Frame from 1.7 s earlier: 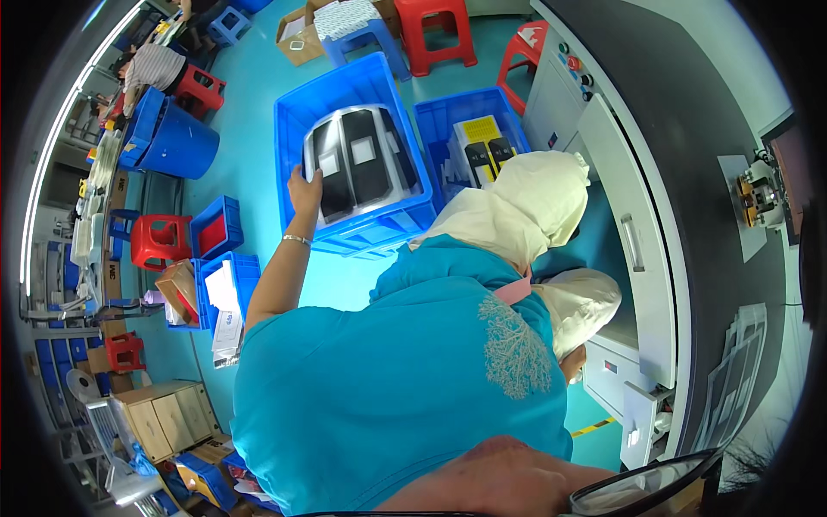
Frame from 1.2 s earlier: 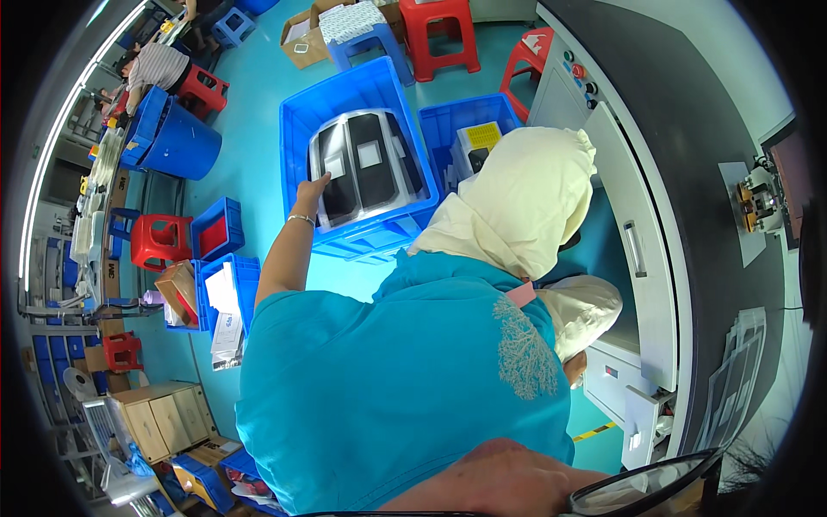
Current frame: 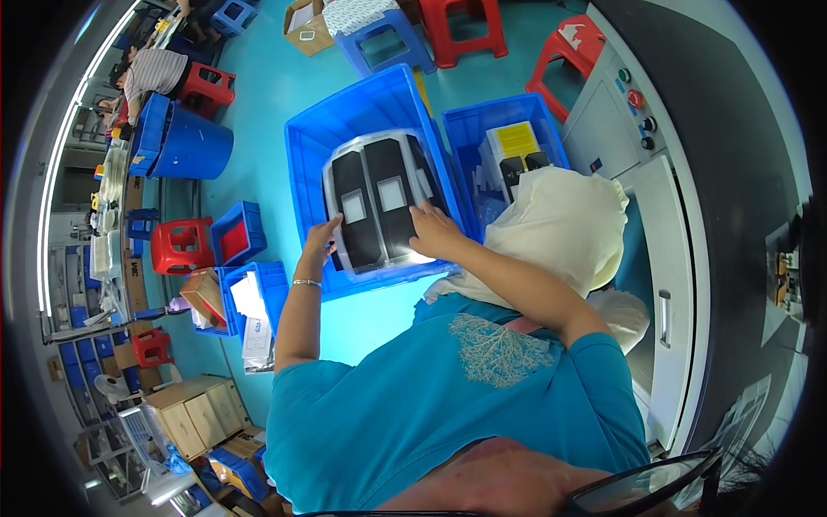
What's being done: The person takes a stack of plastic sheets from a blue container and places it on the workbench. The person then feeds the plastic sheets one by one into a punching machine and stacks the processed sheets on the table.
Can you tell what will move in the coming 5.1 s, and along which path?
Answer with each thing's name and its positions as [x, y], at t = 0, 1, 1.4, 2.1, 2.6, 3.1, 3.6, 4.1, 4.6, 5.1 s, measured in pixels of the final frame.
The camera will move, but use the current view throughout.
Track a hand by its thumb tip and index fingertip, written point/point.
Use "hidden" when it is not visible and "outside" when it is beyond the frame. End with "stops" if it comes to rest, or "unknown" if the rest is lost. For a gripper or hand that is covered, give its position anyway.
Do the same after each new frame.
stack of black-printed plastic sheets: [376, 204] [361, 165] [530, 44] [719, 112] [725, 116] [728, 99] stops
stack of black-printed plastic sheets: hidden hidden [451, 252] hidden hidden hidden [379, 195] [383, 187] stops
left hand: [340, 215]/[336, 225] [332, 172]/[323, 146] [461, 25]/outside [717, 141]/[734, 124] [701, 143]/[735, 140] [661, 106]/[685, 91] [351, 199]/[327, 208] [359, 206]/[327, 218] [355, 206]/[319, 210] [357, 196]/[348, 197]
right hand: [418, 237]/[415, 210] [423, 199]/[442, 154] [629, 132]/[613, 102] [709, 161]/[690, 151] [720, 189]/[746, 170] [741, 159]/[756, 149] [747, 169]/[754, 155] stops

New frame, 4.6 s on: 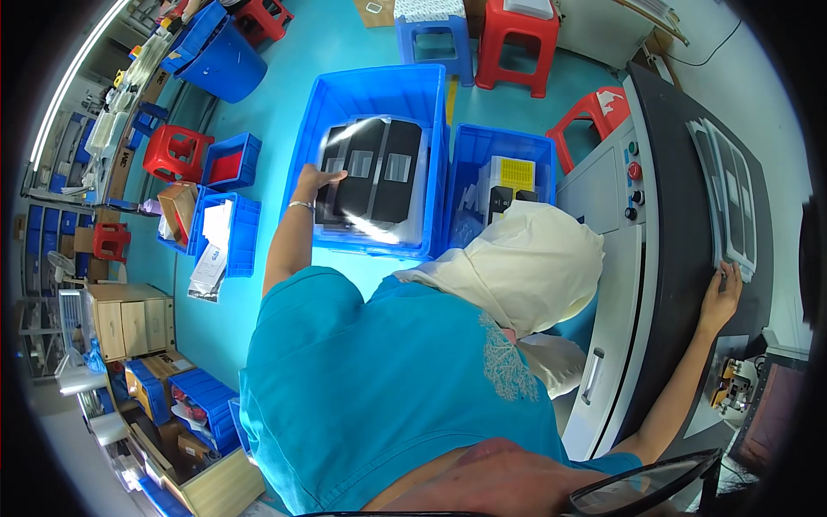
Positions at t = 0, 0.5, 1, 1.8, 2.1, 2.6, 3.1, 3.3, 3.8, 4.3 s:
stack of black-printed plastic sheets: [375, 171] [374, 166] [503, 80] [727, 214] [724, 209] stops
stack of black-printed plastic sheets: hidden hidden [394, 167] [394, 167] [394, 167] [394, 167] [376, 178] [374, 179] [374, 178] [388, 160]
left hand: [345, 174]/[312, 167] [349, 165]/[341, 163] [439, 50]/[453, 25] [735, 237]/[750, 224] [734, 229]/[739, 220] [615, 155]/[625, 130] [351, 182]/[331, 192] [348, 181]/[331, 191] [347, 178]/[342, 182] [379, 145]/[366, 130]
right hand: [723, 271]/[726, 262] [726, 266]/[730, 257] [660, 246]/[730, 216] [736, 254]/[732, 268] [736, 262]/[729, 273] [745, 282]/[751, 288] [745, 284]/[749, 283] [745, 283]/[748, 280] [744, 281]/[746, 277] [742, 246]/[758, 244]

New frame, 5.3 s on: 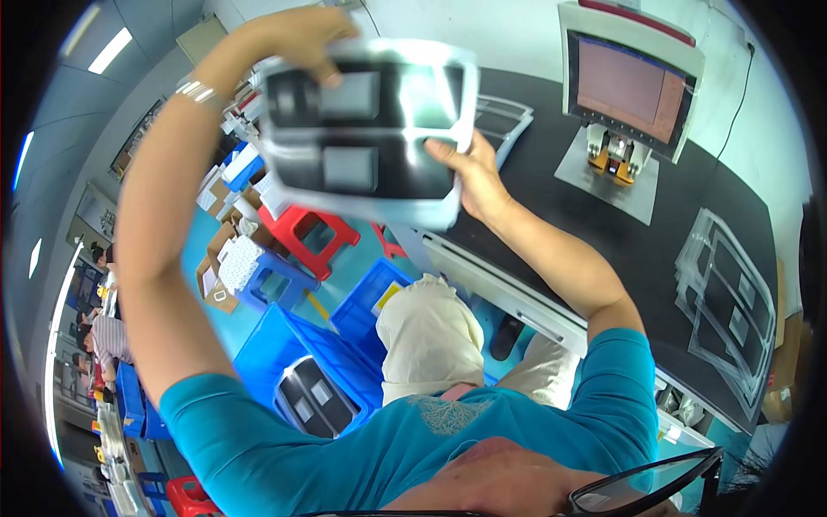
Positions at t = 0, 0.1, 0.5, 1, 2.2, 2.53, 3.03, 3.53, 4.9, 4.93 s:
stack of black-printed plastic sheets: [366, 132] [411, 104] [464, 125] [469, 124] [469, 116] stops
stack of black-printed plastic sheets: [314, 398] [314, 398] [314, 398] [314, 398] [318, 400] [319, 400] [322, 400] [322, 396] [406, 133] [425, 127]
left hand: [321, 85]/[347, 50] [395, 51]/[423, 13] [479, 130]/[476, 116] [481, 124]/[475, 117] [310, 413]/[293, 427] [307, 405]/[288, 417] [304, 398]/[287, 414] [303, 400]/[282, 417] [395, 177]/[386, 148] [409, 175]/[402, 155]
right hand: [430, 144]/[434, 121] [459, 111]/[463, 100] [498, 126]/[511, 137] [516, 116]/[546, 120] [543, 113]/[549, 113] [544, 115]/[550, 114] [544, 115]/[551, 115] [544, 115]/[549, 115] [455, 121]/[465, 119] [468, 121]/[480, 120]

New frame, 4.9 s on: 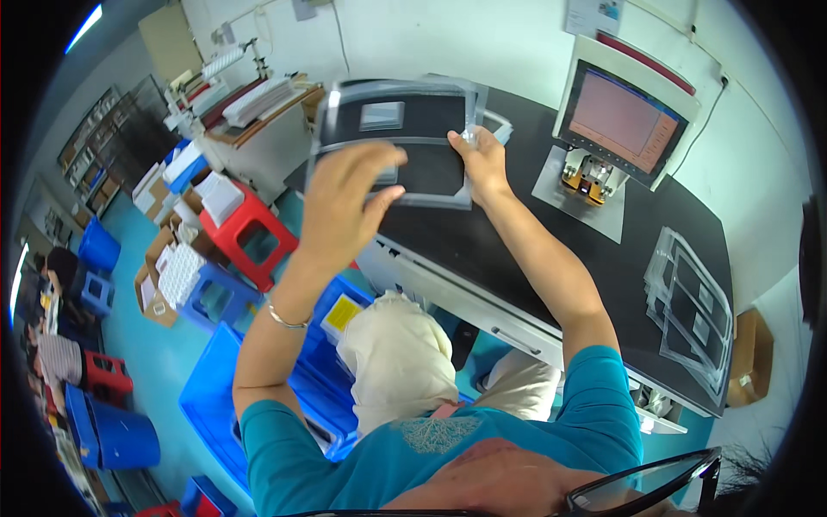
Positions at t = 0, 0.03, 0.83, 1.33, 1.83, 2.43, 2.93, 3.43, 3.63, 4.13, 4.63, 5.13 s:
stack of black-printed plastic sheets: [394, 140] [412, 135] [433, 136] [425, 127] [423, 125] [423, 125] [423, 125] [423, 125] [423, 125] [423, 125] [421, 128] [422, 113]
single black-printed plastic sheet: hidden hidden hidden hidden hidden [472, 151] [523, 215] [545, 214] [546, 219] [531, 218] [546, 227] [546, 200]
left hand: [397, 190]/[396, 157] [410, 188]/[409, 166] [430, 186]/[445, 146] [430, 169]/[443, 133] [417, 146]/[422, 132] [486, 179]/[493, 176] [530, 248]/[555, 246] [559, 251]/[581, 244] [566, 266]/[585, 258] [584, 281]/[589, 275] [594, 281]/[603, 276] [576, 268]/[584, 253]
right hand: [446, 132]/[452, 131] [456, 133]/[465, 134] [475, 161]/[485, 169] [462, 150]/[475, 152] [507, 214]/[511, 197] [657, 278]/[667, 270] [632, 224]/[630, 220] [625, 227]/[626, 224] [615, 227]/[616, 221] [523, 147]/[537, 155] [475, 129]/[498, 128] [455, 122]/[477, 122]

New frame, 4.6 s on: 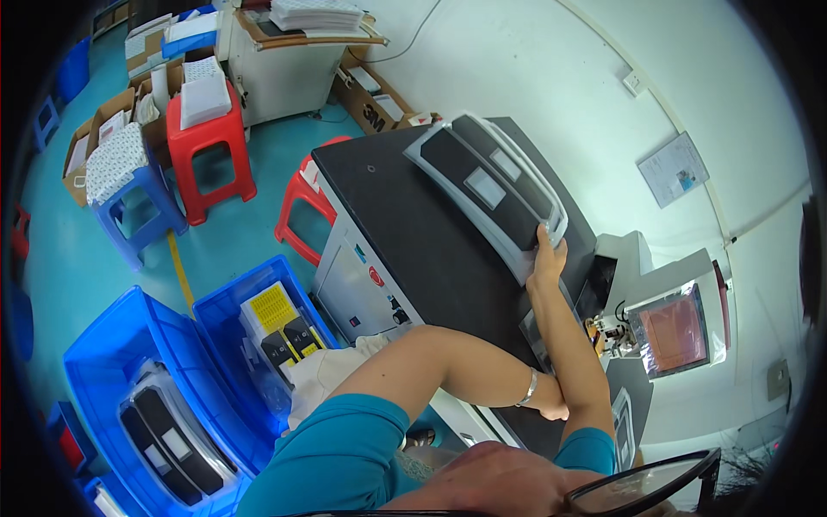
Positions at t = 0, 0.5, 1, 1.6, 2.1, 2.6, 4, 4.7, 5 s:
stack of black-printed plastic sheets: [491, 185] [507, 173] [493, 174] stops
single black-printed plastic sheet: [540, 346] [564, 334] [561, 337] [570, 339] [570, 340] [569, 340] [562, 317] stops
left hand: [562, 417]/[567, 413] [558, 406]/[570, 395] [565, 391]/[578, 384] [560, 380]/[575, 369] [558, 383]/[573, 372] [554, 385]/[571, 374] [564, 364]/[577, 349] [561, 360]/[573, 347] [562, 358]/[569, 350]
right hand: [541, 224]/[552, 231] [533, 208]/[546, 217] [716, 497]/[725, 461] [695, 513]/[712, 490] [687, 516]/[702, 496] outside unknown

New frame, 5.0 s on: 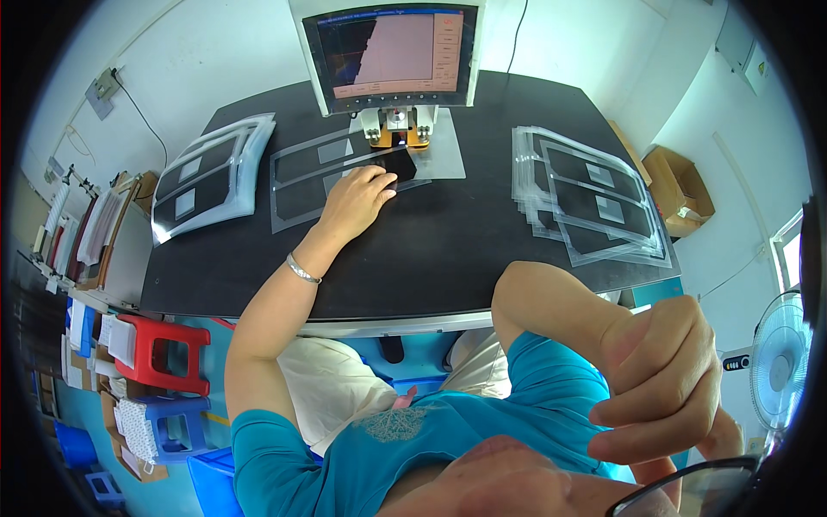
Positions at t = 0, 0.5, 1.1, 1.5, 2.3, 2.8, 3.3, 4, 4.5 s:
single black-printed plastic sheet: [341, 172] [334, 168] [329, 161] [330, 163] [385, 255] [361, 175] [342, 148] [334, 148] [327, 168]
left hand: [389, 193]/[392, 178] [396, 189]/[388, 166] [398, 175]/[384, 154] [395, 189]/[385, 164] [415, 339]/[442, 302] [377, 210]/[405, 194] [365, 172]/[386, 153] [360, 171]/[383, 153] [366, 188]/[377, 174]
right hand: [687, 474]/[684, 471] [706, 477]/[714, 474] [549, 84]/[536, 91] [471, 133]/[469, 145] [458, 157]/[457, 155] [464, 153]/[462, 149] [462, 159]/[457, 157] [463, 163]/[455, 162] [455, 170]/[450, 167]

